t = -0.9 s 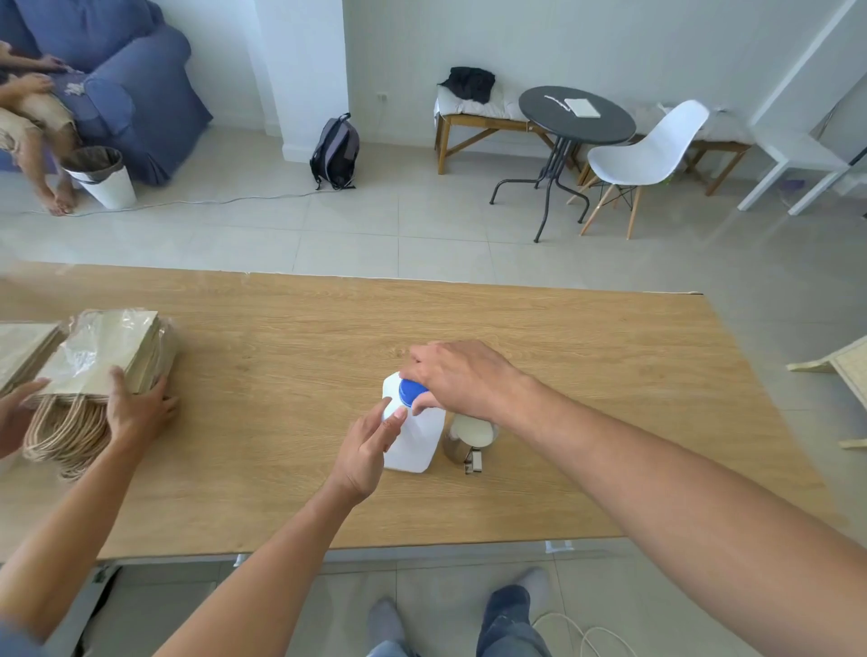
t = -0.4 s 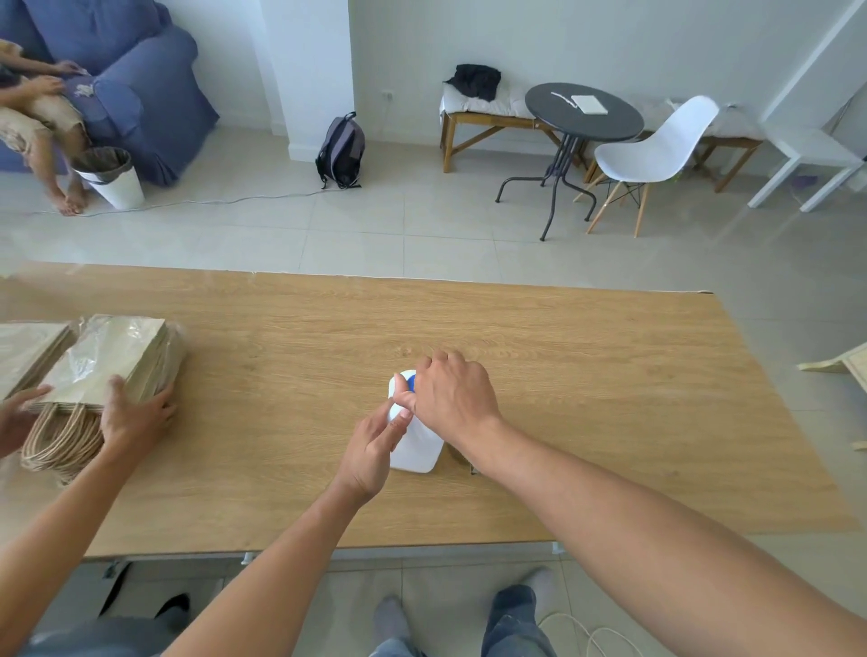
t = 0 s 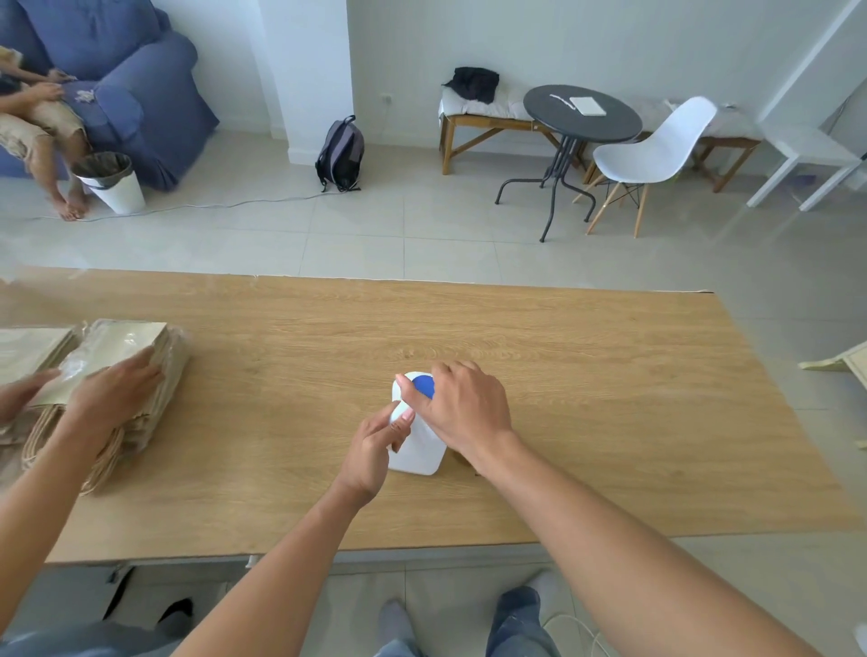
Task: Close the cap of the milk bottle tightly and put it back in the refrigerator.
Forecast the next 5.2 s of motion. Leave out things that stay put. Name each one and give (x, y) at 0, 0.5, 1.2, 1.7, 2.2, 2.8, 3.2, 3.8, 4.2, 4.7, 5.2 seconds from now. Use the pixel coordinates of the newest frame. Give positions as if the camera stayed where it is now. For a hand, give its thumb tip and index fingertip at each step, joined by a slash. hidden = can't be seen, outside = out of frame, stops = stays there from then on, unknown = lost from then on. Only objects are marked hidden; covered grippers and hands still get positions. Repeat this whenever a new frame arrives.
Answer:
white plastic milk bottle: (417, 431) (415, 434) (451, 517) outside outside outside outside hidden hidden hidden hidden
blue bottle cap: (424, 386) (420, 393) (452, 472) (576, 594) outside outside outside hidden hidden hidden hidden
left hand: (412, 407)/(408, 432) (385, 399)/(390, 437) (422, 472)/(410, 520) (534, 589)/(512, 643) outside outside outside unknown
right hand: (404, 374)/(446, 390) (405, 409)/(431, 371) (440, 496)/(456, 458) (573, 640)/(581, 555) outside outside outside unknown

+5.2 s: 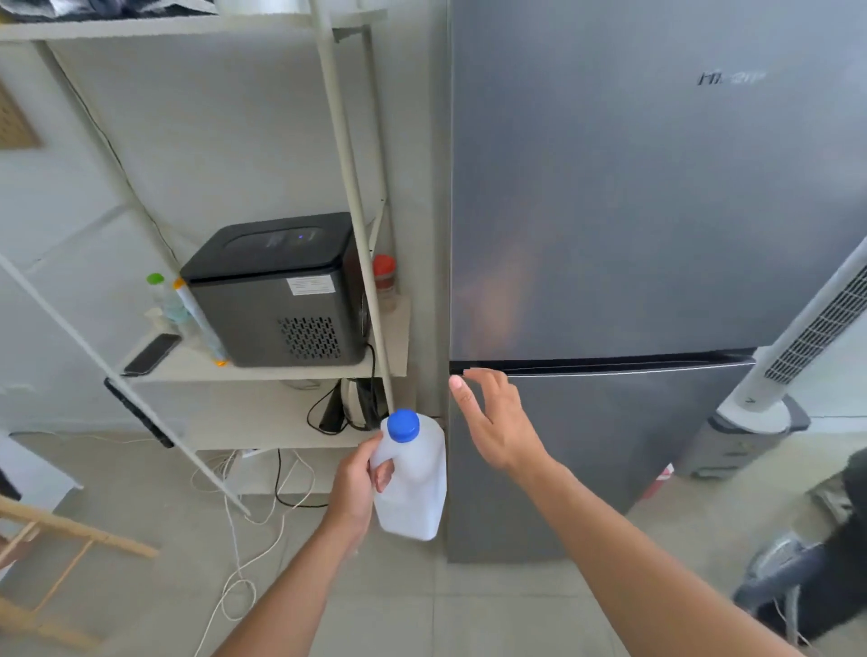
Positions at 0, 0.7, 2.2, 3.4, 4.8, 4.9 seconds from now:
white plastic milk bottle: (410, 481) (361, 444) (536, 509) (605, 574) (636, 630) (636, 630)
blue bottle cap: (402, 424) (362, 391) (573, 466) (622, 542) (671, 601) (671, 601)
gray lower refrigerator door: (589, 454) (527, 454) (687, 589) (724, 597) (710, 584) (697, 576)
left hand: (383, 441)/(367, 475) (362, 406)/(344, 436) (557, 498)/(545, 514) (609, 585)/(614, 597) (587, 506)/(593, 488) (581, 482)/(591, 465)
right hand: (461, 377)/(466, 372) (473, 336)/(474, 386) (756, 509)/(797, 498) (791, 532)/(813, 529) (758, 528)/(797, 488) (732, 508)/(777, 473)

